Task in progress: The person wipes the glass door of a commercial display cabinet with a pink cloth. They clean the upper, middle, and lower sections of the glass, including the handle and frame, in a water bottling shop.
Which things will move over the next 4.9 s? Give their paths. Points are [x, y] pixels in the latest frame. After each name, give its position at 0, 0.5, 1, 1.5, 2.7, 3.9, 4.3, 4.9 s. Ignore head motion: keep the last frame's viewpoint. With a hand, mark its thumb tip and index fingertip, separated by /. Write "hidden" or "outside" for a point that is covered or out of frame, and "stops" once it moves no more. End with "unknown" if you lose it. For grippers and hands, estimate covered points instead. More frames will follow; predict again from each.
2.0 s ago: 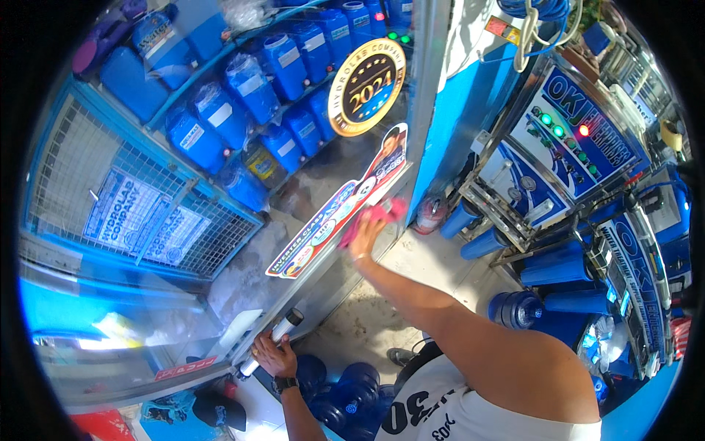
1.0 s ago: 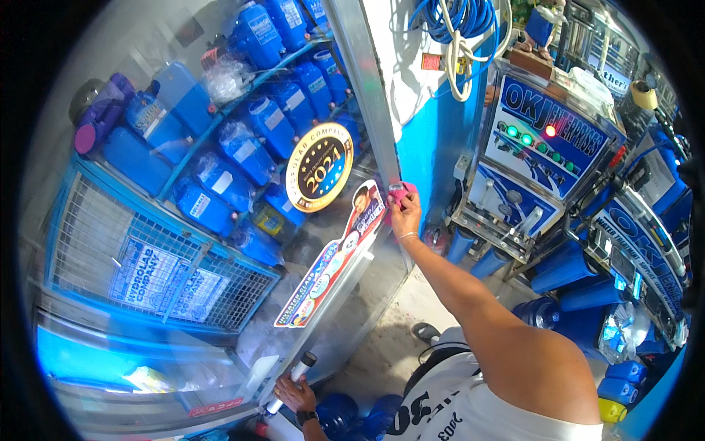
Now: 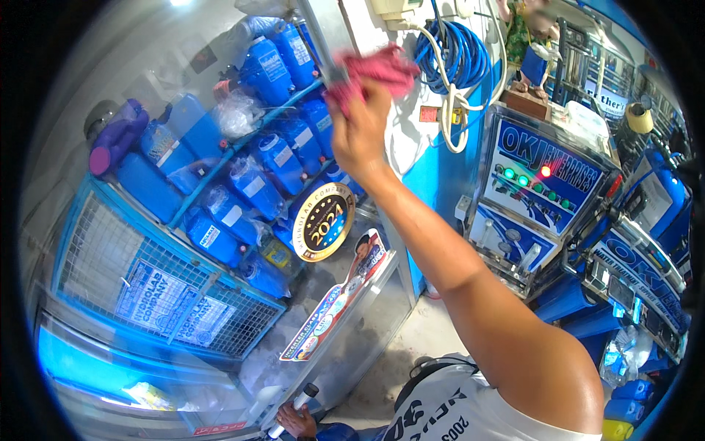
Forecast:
pink cloth: [374, 75] outside outside [278, 299] hidden hidden hidden [67, 370]
right hand: [336, 112]/[338, 98] [288, 57]/[280, 18] unknown

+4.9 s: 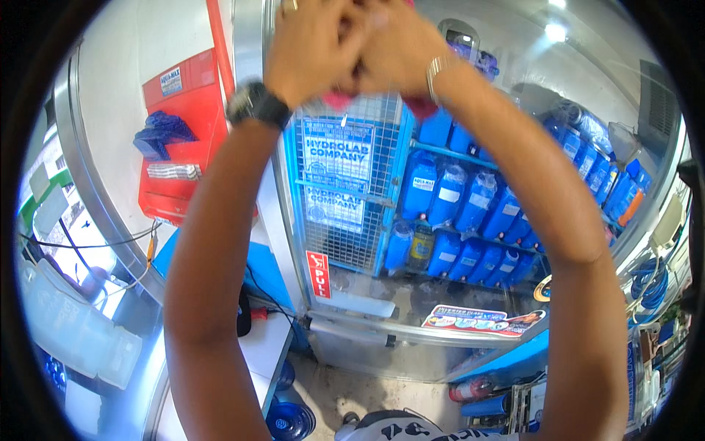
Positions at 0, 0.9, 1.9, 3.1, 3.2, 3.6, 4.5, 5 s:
pink cloth: [380, 83] [486, 103] hidden [316, 275] [303, 219] [340, 189] [480, 90] [368, 239]
left hand: [384, 37]/[374, 2] [504, 113]/[492, 40] [487, 142]/[472, 73] [350, 294]/[318, 269] [349, 250]/[307, 213] [345, 39]/outside [474, 28]/outside [409, 254]/[359, 220]
right hand: [347, 69]/[334, 33] [486, 131]/[474, 100] [502, 118]/[502, 71] [344, 301]/[327, 281] [338, 255]/[317, 231] [360, 86]/[357, 63] [468, 56]/[448, 25] [431, 278]/[420, 267]

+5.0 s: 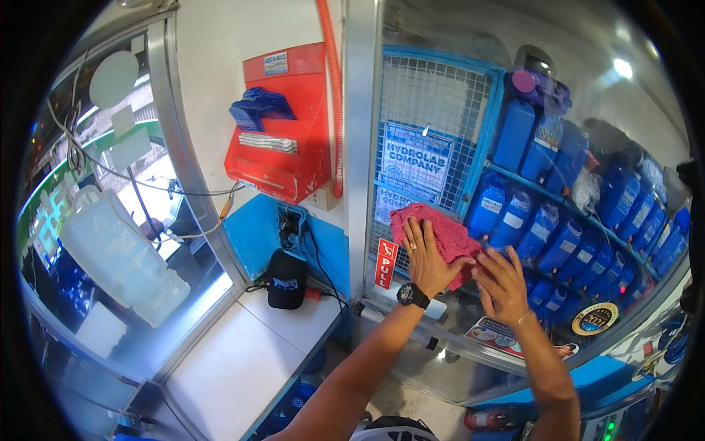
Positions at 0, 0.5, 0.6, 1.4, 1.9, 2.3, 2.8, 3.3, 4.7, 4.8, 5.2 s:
pink cloth: [436, 239] [372, 208] [374, 194] [370, 210] [378, 61] [367, 23] outside hidden hidden hidden hidden
left hand: [469, 261]/[432, 220] [387, 200]/[356, 182] [388, 182]/[356, 160] [385, 207]/[364, 171] [390, 62]/[372, 26] [377, 15]/outside unknown
right hand: [486, 285]/[478, 272] [501, 378]/[505, 367] [497, 385]/[500, 375] [536, 339]/[549, 321] [539, 366]/[551, 352] [540, 374]/[553, 361] [535, 385]/[550, 371] [542, 378]/[556, 366] [561, 424]/[570, 416] stops

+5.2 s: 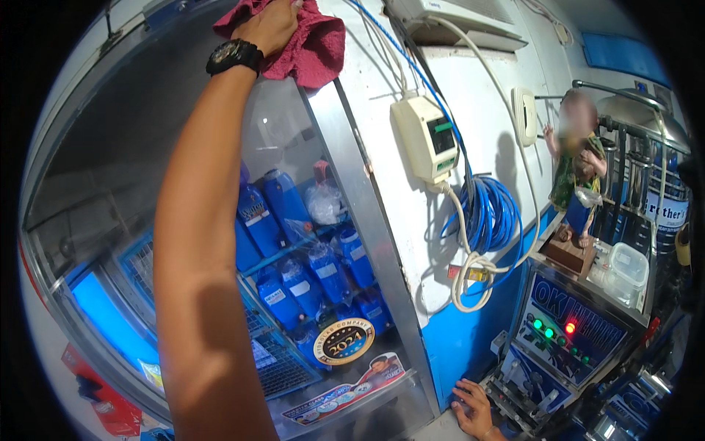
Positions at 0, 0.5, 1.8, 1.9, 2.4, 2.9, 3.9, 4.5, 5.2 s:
pink cloth: [295, 40] [386, 292] [364, 248] [364, 210] [407, 358] [315, 370] [196, 392] outside outside
left hand: outside [405, 288]/[405, 264] [381, 246]/[380, 210] [371, 195]/[357, 157] [419, 361]/[419, 348] [323, 365]/[291, 355] [203, 377]/[174, 378] outside outside
right hand: [456, 403]/[454, 391] [450, 413]/[447, 401] [474, 423]/[472, 411] [466, 418]/[463, 407] [470, 423]/[465, 412] [443, 419]/[440, 408] outside/[333, 438] outside outside

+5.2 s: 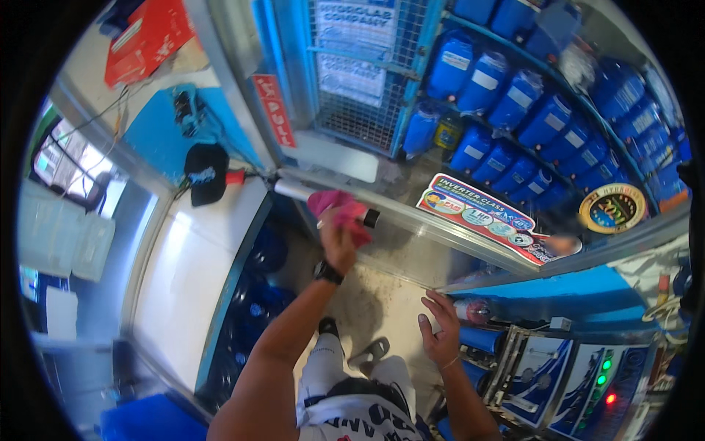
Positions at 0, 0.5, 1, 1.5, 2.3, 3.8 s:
pink cloth: [339, 214] [435, 256] [495, 234] [410, 197] [403, 204] [477, 244]
left hand: [357, 223]/[359, 208] [354, 220]/[362, 206] [329, 180]/[324, 175] [331, 185]/[327, 177] [317, 174]/[314, 159] [308, 150]/[303, 130]
right hand: [420, 315]/[423, 296] [422, 254]/[433, 247] [482, 233]/[492, 231] [379, 197]/[389, 189] [392, 215]/[393, 212] [461, 237]/[471, 238]

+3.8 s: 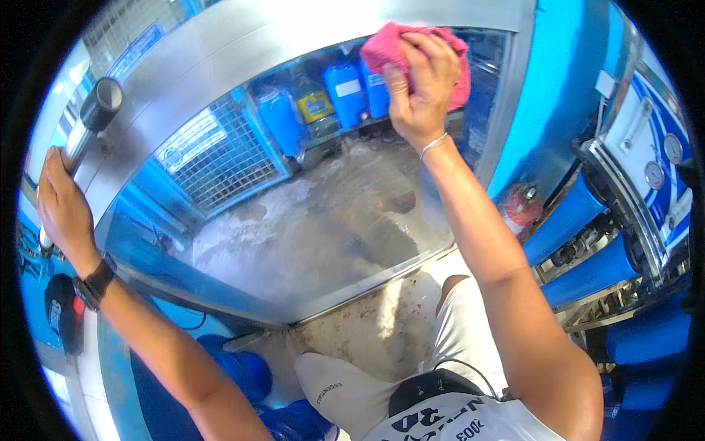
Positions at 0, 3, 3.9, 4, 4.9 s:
pink cloth: [419, 61] [196, 252] hidden hidden [281, 314]
right hand: [390, 84]/[400, 61] [198, 289]/[184, 290] [284, 322]/[271, 320] [279, 314]/[263, 311] [295, 321]/[284, 325]

